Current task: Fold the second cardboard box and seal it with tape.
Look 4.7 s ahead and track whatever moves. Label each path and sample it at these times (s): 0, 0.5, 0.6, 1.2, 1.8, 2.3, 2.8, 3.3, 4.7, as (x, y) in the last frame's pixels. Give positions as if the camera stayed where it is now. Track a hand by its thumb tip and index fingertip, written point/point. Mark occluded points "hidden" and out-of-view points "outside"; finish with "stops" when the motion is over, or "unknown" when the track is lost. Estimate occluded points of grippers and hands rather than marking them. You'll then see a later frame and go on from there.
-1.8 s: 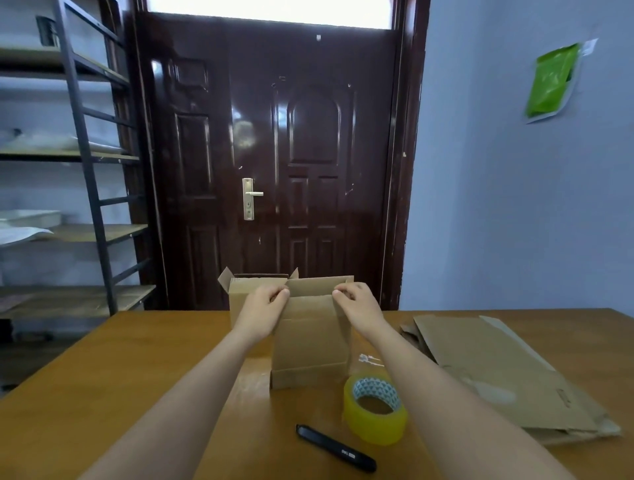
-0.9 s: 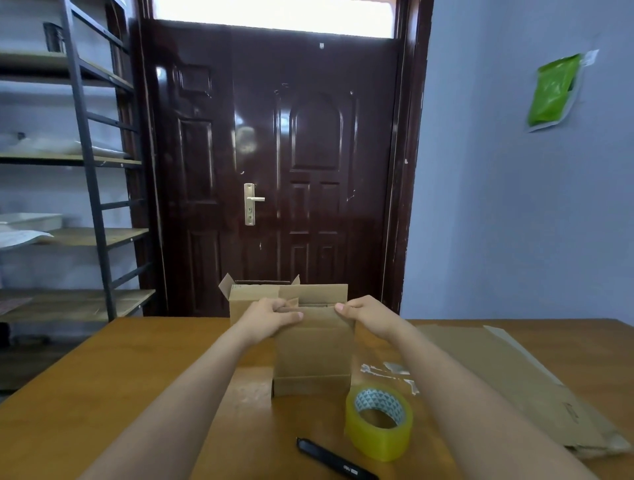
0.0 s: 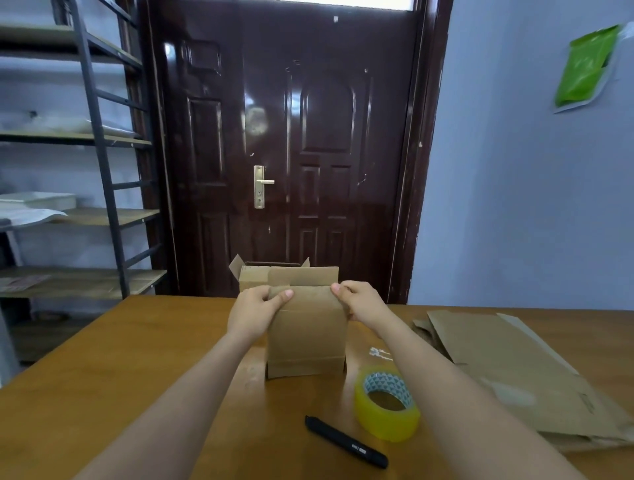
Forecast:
small cardboard box: (306, 326) (305, 325) (305, 325) (306, 325) (301, 340) stops
roll of yellowish clear tape: (386, 404) (386, 404) (386, 404) (386, 404) (386, 404) (386, 404) (386, 404) (386, 405) (318, 300)
left hand: (291, 287)/(275, 309) (292, 292)/(274, 289) (291, 292)/(269, 284) (288, 289)/(287, 291) (277, 304)/(278, 313) (289, 315)/(303, 315) (297, 312)/(300, 318) (296, 313)/(301, 318) (293, 297)/(299, 304)
right hand: (329, 282)/(334, 306) (329, 293)/(335, 282) (329, 293)/(344, 271) (329, 289)/(329, 289) (325, 303)/(321, 308) (325, 314)/(325, 314) (350, 365)/(341, 353) (352, 406)/(351, 411) (293, 289)/(286, 295)

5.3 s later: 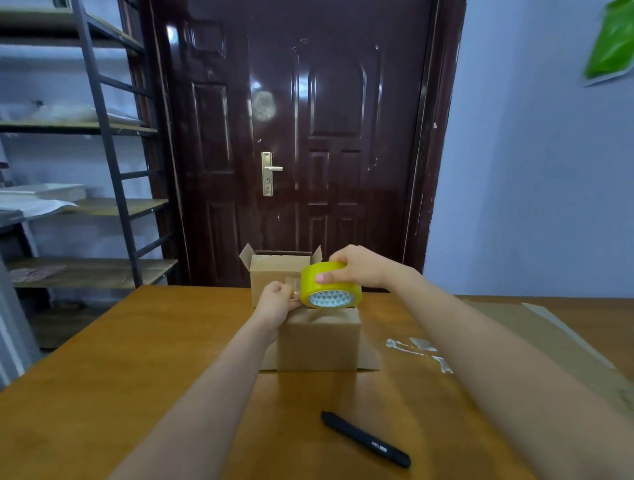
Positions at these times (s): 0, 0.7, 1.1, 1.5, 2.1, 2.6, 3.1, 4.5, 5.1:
roll of yellowish clear tape: (331, 285) (376, 295) (382, 294) (406, 299) (402, 304) (393, 313) (389, 325) (385, 330) (385, 331)
left hand: (290, 287)/(298, 293) (288, 285)/(296, 288) (290, 284)/(297, 291) (288, 284)/(294, 289) (278, 286)/(290, 288) (281, 290)/(288, 297) (278, 291)/(281, 301) (273, 309)/(278, 311) (276, 320)/(285, 323)
right hand: (314, 277)/(335, 280) (346, 260)/(377, 272) (364, 265)/(371, 275) (363, 284)/(384, 282) (368, 269)/(384, 284) (358, 285)/(376, 295) (361, 287)/(373, 303) (358, 293)/(370, 308) (358, 293)/(369, 307)

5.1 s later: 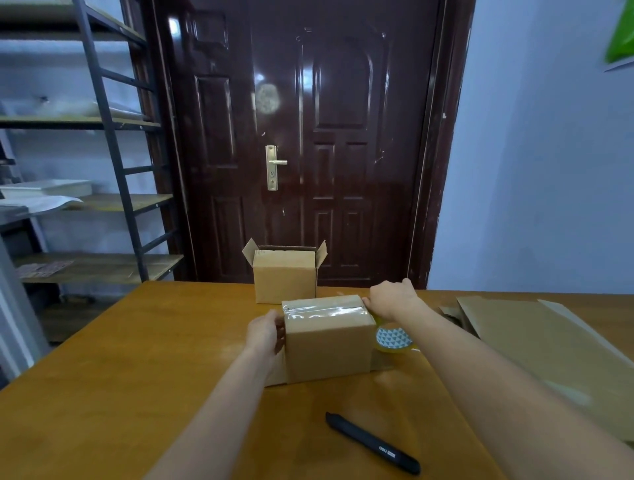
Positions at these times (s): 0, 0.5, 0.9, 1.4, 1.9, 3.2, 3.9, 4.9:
roll of yellowish clear tape: (392, 330) (392, 332) (398, 343) (396, 346) (395, 347) (398, 347) (401, 347) (406, 342)
black utility knife: (372, 443) (372, 443) (372, 443) (372, 443) (372, 443) (372, 443) (372, 443) (436, 359)
left hand: (279, 317)/(288, 321) (278, 326)/(280, 332) (285, 301)/(289, 299) (294, 300)/(292, 306) (308, 298)/(310, 283) (375, 327)/(374, 301) (375, 329)/(371, 303) (365, 315)/(394, 321)
right hand: (365, 289)/(376, 304) (369, 291)/(381, 311) (379, 302)/(382, 316) (381, 308)/(384, 318) (384, 308)/(385, 319) (388, 302)/(387, 313) (395, 289)/(393, 299) (439, 377)/(438, 375)

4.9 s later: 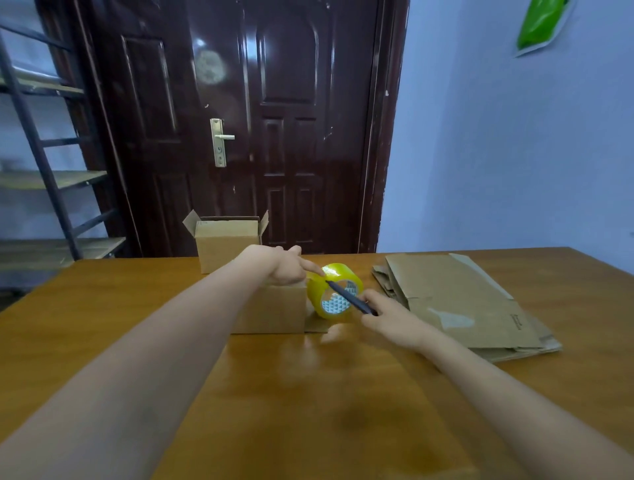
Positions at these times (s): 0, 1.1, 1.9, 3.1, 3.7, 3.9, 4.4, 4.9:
small cardboard box: (267, 300) (268, 300) (269, 300) (266, 299) (266, 300) (266, 299) (260, 296) (254, 288)
roll of yellowish clear tape: (335, 291) (329, 289) (336, 290) (331, 290) (339, 292) (340, 291) (343, 291) (348, 295)
black utility knife: (357, 301) (337, 290) (321, 351) (305, 391) stops
left hand: (298, 271)/(325, 275) (299, 271)/(325, 271) (306, 273)/(328, 268) (295, 275)/(309, 260) (298, 274)/(311, 281) (306, 274)/(310, 282) (317, 278)/(310, 287) (318, 286)/(304, 290)
right hand: (358, 315)/(357, 313) (335, 291)/(337, 296) (325, 354)/(326, 352) (323, 276)/(308, 279) (326, 274)/(319, 277) (326, 274)/(319, 276) (324, 278)/(323, 277) (331, 278)/(330, 280)

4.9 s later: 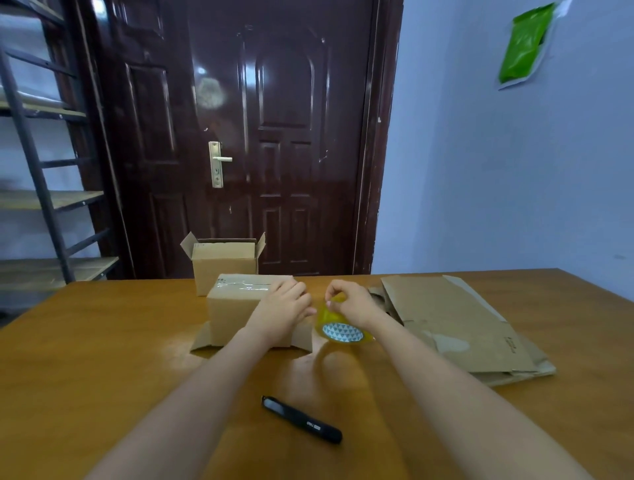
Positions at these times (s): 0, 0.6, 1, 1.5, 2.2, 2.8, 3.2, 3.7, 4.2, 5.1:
small cardboard box: (251, 312) (248, 312) (248, 312) (248, 312) (248, 312) (252, 310) (254, 320) (291, 258) (312, 252) (310, 271)
roll of yellowish clear tape: (345, 320) (341, 322) (351, 334) (347, 362) (346, 380) stops
left hand: (315, 310)/(300, 313) (324, 295)/(320, 301) (315, 321)/(313, 329) (282, 371)/(280, 380) (263, 366)/(263, 373) (229, 275)/(214, 290) (247, 289)/(213, 298) (270, 256)/(247, 248) (279, 274)/(274, 265) (300, 292)/(281, 273)
right hand: (327, 301)/(326, 304) (334, 312)/(332, 280) (337, 336)/(348, 333) (312, 391)/(336, 371) (298, 383)/(334, 380) (280, 275)/(291, 284) (264, 290)/(290, 297) (320, 247)/(330, 247) (337, 267)/(346, 248) (324, 283)/(336, 270)

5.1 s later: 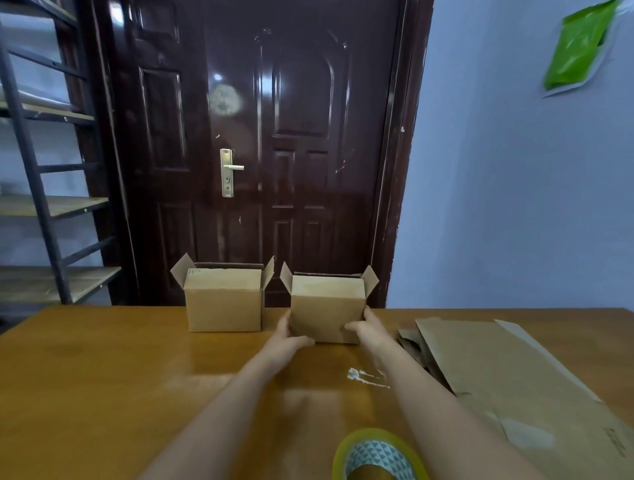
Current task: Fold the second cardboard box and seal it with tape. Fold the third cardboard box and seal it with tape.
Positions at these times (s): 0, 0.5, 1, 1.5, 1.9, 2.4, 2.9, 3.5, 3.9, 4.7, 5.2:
larger cardboard box with tape marks: (520, 396) (520, 396) (520, 396) (520, 396) (520, 402) (527, 369) (497, 301) (345, 259) (295, 338) (266, 358) (262, 350)
left hand: (315, 337)/(291, 309) (311, 326)/(288, 300) (313, 336)/(308, 311) (440, 385)/(429, 344) (504, 407)/(465, 373) (509, 347)/(479, 318) (482, 262)/(478, 225) (295, 230)/(310, 195) (250, 303)/(277, 270) (198, 329)/(180, 300) (220, 327)/(189, 274)
right hand: (344, 326)/(359, 307) (337, 326)/(363, 303) (373, 326)/(377, 302) (537, 375)/(535, 346) (577, 425)/(585, 399) (618, 353)/(606, 345) (599, 325)/(599, 315) (451, 306)/(447, 308) (366, 310)/(379, 295) (323, 327)/(330, 317) (341, 291)/(322, 304)

